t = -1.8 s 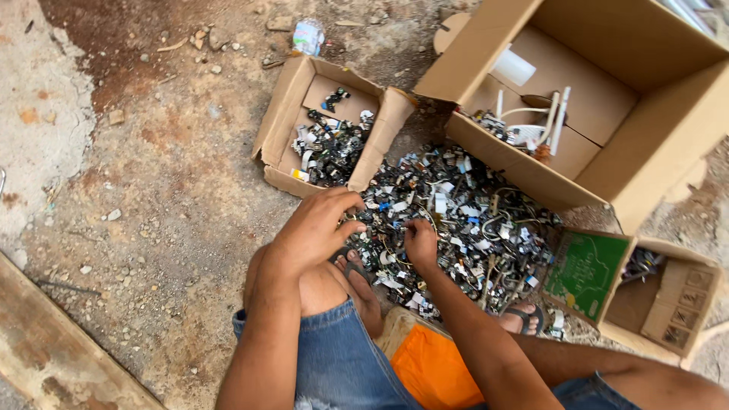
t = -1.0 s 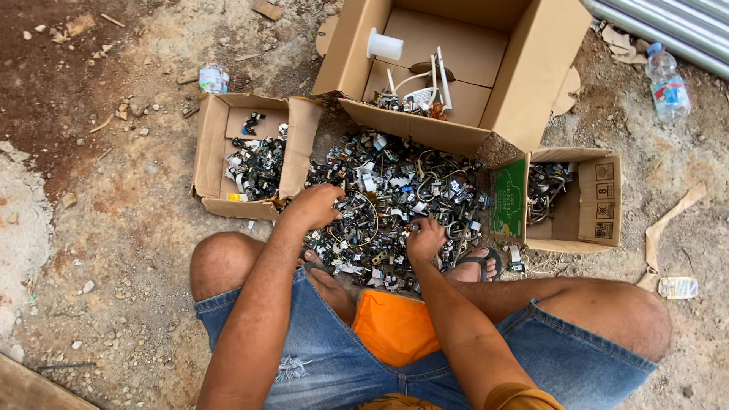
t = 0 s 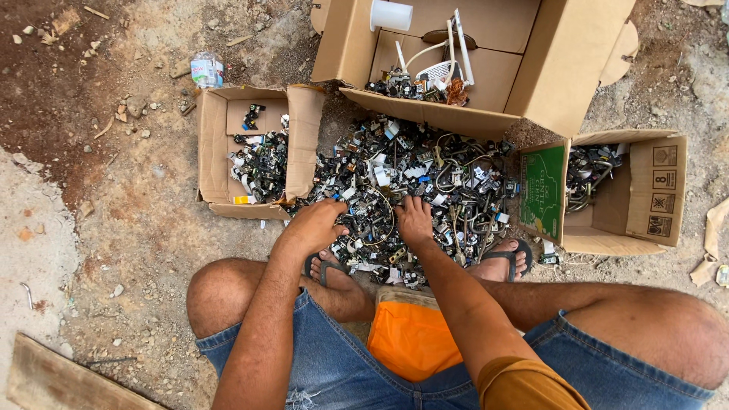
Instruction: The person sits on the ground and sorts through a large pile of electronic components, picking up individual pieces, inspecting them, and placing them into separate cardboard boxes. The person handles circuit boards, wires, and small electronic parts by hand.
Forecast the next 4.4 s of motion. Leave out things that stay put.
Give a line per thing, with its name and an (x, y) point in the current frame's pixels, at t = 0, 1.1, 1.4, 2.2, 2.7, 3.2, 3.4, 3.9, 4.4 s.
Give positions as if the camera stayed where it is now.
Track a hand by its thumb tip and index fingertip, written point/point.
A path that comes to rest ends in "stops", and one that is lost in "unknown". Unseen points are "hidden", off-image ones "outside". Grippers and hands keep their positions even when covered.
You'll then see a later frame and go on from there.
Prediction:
small black circuit board with yellow and white connectors: hidden (444, 230) (427, 220) (412, 231) stops
left hand: (345, 233)/(347, 216) (355, 237)/(357, 217) (414, 242)/(398, 186) (404, 240)/(405, 202) (404, 239)/(407, 207) (402, 240)/(407, 211) (403, 244)/(409, 214) (397, 239)/(403, 209) (399, 240)/(404, 209)
right hand: (399, 218)/(401, 217) (443, 242)/(439, 211) (434, 223)/(435, 191) (415, 255)/(426, 220) (415, 255)/(425, 224) (419, 253)/(425, 220) (419, 255)/(424, 221) (417, 261)/(423, 221) (425, 255)/(425, 221)

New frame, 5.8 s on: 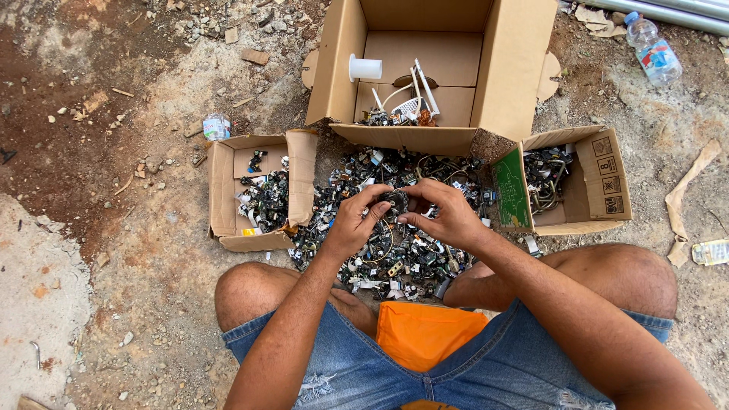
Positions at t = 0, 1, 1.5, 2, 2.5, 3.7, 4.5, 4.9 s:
small black circuit board with yellow and white connectors: (394, 203) (398, 203) (398, 200) (397, 204) (394, 207) (402, 202) (658, 139) hidden
left hand: (385, 202)/(394, 189) (383, 201)/(393, 199) (384, 201)/(392, 199) (395, 214)/(396, 201) (393, 213)/(396, 203) (383, 203)/(400, 207) (395, 228)/(387, 224) (406, 243)/(397, 235)
right hand: (399, 217)/(400, 193) (406, 203)/(400, 201) (407, 202)/(406, 214) (402, 205)/(413, 215) (399, 212)/(410, 212) (400, 217)/(398, 186) (668, 157)/(647, 133) (579, 176)/(584, 171)

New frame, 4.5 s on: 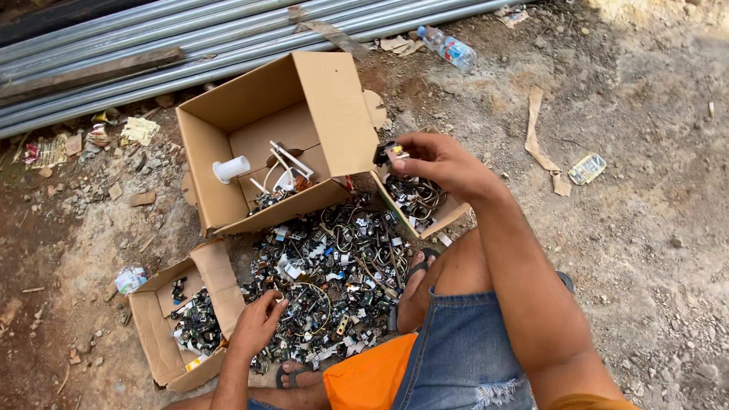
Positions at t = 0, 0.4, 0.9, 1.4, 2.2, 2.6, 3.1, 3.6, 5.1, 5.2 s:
left hand: (286, 302)/(283, 300) (305, 309)/(299, 304) (300, 304)/(293, 301) (298, 306)/(291, 303) (244, 311)/(243, 308) (225, 306)/(227, 301) (232, 294)/(234, 287) (238, 293)/(240, 285) (243, 294)/(236, 281) (244, 292)/(235, 279)
right hand: (394, 167)/(387, 149) (417, 179)/(420, 172) (402, 192)/(414, 196) (409, 178)/(415, 183) (350, 262)/(354, 256) (356, 294)/(354, 293) (353, 299)/(343, 299) (348, 298)/(342, 297) (252, 292)/(247, 275) (248, 291)/(243, 278)

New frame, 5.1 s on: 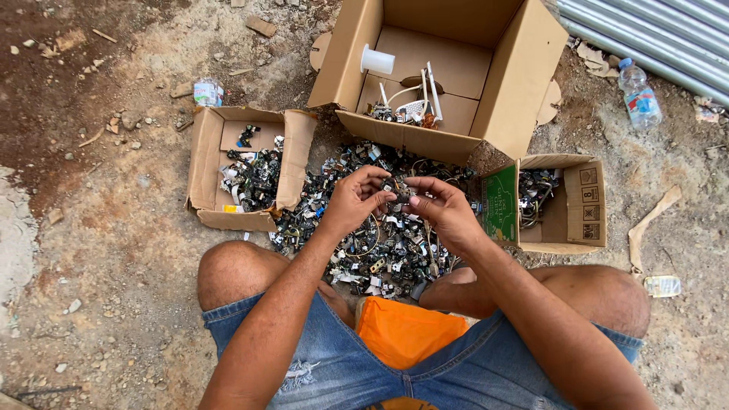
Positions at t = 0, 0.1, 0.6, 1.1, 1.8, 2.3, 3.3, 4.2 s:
small dark electronic part with orange tab: (399, 190) (398, 190) (406, 185) (407, 186) (408, 190) (411, 185) (411, 186) (550, 185)
left hand: (393, 194)/(389, 178) (396, 194)/(391, 175) (406, 201)/(401, 171) (401, 195)/(398, 180) (403, 203)/(404, 184) (406, 198)/(403, 187) (408, 195)/(409, 189) (417, 222)/(419, 203)
right hand: (408, 200)/(407, 181) (410, 197)/(405, 181) (414, 197)/(417, 174) (409, 198)/(413, 172) (418, 199)/(415, 176) (419, 195)/(409, 186) (423, 198)/(410, 172) (554, 198)/(550, 164)

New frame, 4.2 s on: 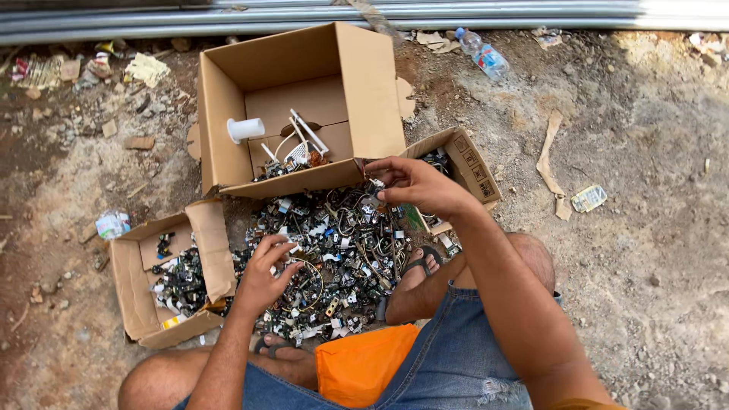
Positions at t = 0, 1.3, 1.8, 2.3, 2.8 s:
left hand: (301, 264)/(296, 247) (299, 262)/(299, 248) (287, 280)/(286, 266) (265, 300)/(260, 287) (270, 292)/(267, 278)
right hand: (380, 196)/(368, 168) (432, 177)/(434, 175) (369, 201)/(373, 210) (340, 282)/(343, 277) (360, 277)/(364, 268)

